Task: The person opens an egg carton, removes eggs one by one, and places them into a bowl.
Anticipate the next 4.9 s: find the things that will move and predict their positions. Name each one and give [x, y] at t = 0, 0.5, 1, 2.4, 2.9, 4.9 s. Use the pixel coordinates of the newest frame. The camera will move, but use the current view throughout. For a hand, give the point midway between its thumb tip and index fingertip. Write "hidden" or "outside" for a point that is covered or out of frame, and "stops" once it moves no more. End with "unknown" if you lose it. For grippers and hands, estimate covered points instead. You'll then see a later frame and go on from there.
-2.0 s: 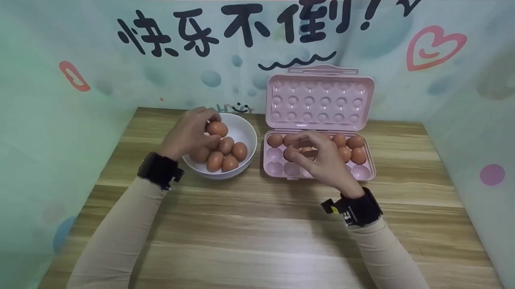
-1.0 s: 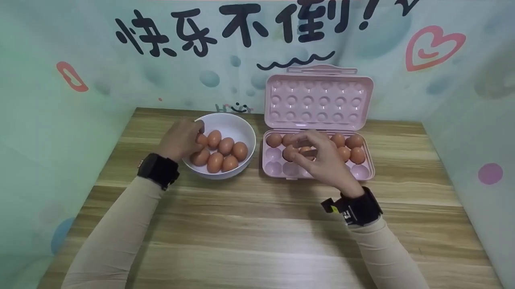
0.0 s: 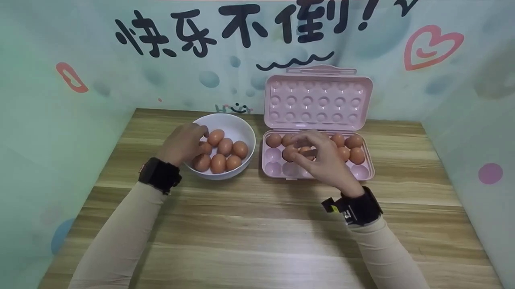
brown egg: [290, 154] [290, 154] [290, 153] [294, 141] [288, 150] [212, 147]
left hand: [206, 138] [238, 133] [260, 138] [266, 137] [279, 147] [215, 141]

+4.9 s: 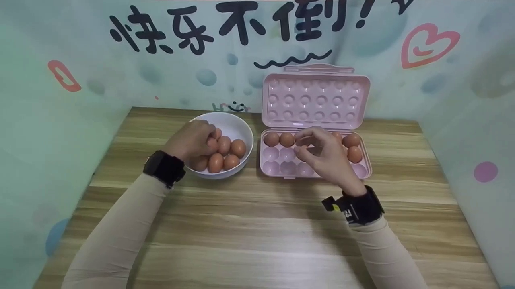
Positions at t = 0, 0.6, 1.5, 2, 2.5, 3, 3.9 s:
brown egg: hidden hidden [303, 153] [303, 153] [303, 152] [303, 151] [288, 148]
left hand: [212, 139] [219, 136] [234, 133] [260, 137] [265, 142] [265, 142] [278, 145]
right hand: [294, 139] [296, 140] [302, 139] [299, 147] [300, 155] [301, 150] [289, 141]

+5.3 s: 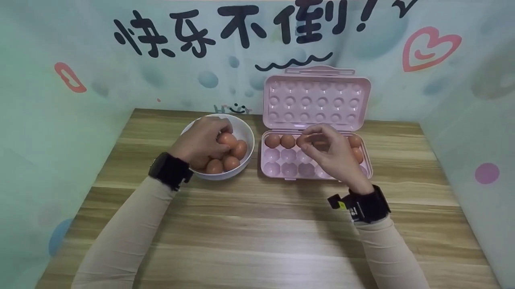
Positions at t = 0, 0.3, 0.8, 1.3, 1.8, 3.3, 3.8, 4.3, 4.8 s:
brown egg: [227, 141] [226, 146] [225, 149] stops
brown egg: [321, 155] [321, 155] [321, 155] [321, 155] [321, 155] [321, 155] [321, 154] [312, 146] [291, 155]
left hand: [229, 140] [228, 143] [227, 144] [228, 144] [228, 145] [280, 149] [282, 155] [280, 148] [284, 149]
right hand: [300, 135] [304, 133] [310, 132] [309, 132] [312, 132] [319, 154] [321, 156] [310, 142] [291, 148]

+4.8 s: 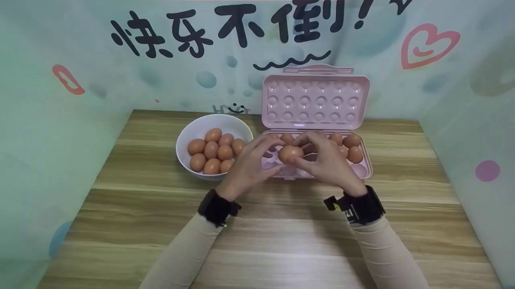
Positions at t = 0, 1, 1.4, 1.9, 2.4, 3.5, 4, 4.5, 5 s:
brown egg: [291, 154] [250, 132] [236, 128] [236, 131] [235, 131] [237, 138] stops
left hand: [283, 149] [251, 127] [239, 123] [238, 125] [235, 127] [246, 130] [263, 124] [278, 143] [282, 151]
right hand: [290, 148] [297, 140] [298, 140] [299, 139] [300, 140] [323, 131] [335, 138] [335, 150] [339, 154]

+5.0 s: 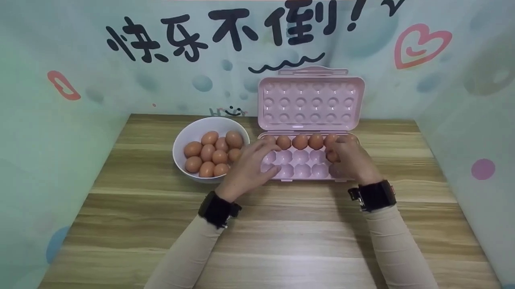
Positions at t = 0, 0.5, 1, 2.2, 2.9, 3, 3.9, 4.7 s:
brown egg: [333, 155] [327, 147] [298, 151] [251, 137] [204, 130] [201, 131] [196, 135] [200, 134]
left hand: [279, 153] [277, 149] [280, 148] [253, 131] [207, 125] [204, 126] [196, 127] [199, 124]
right hand: [335, 155] [322, 141] [298, 144] [298, 142] [313, 134] [314, 133] [314, 135] [317, 136]

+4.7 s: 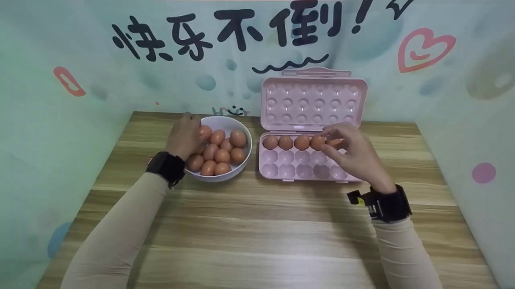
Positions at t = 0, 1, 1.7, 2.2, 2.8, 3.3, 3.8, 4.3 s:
brown egg: [353, 156] [353, 156] [351, 156] [350, 155] [337, 145] [299, 154] [286, 162] [242, 132]
left hand: [201, 123] [254, 137] [277, 156] [277, 157] [276, 153] [283, 153] [285, 156] [243, 127]
right hand: [320, 136] [347, 145] [349, 155] [349, 155] [334, 140] [298, 147] [287, 154] [297, 147]

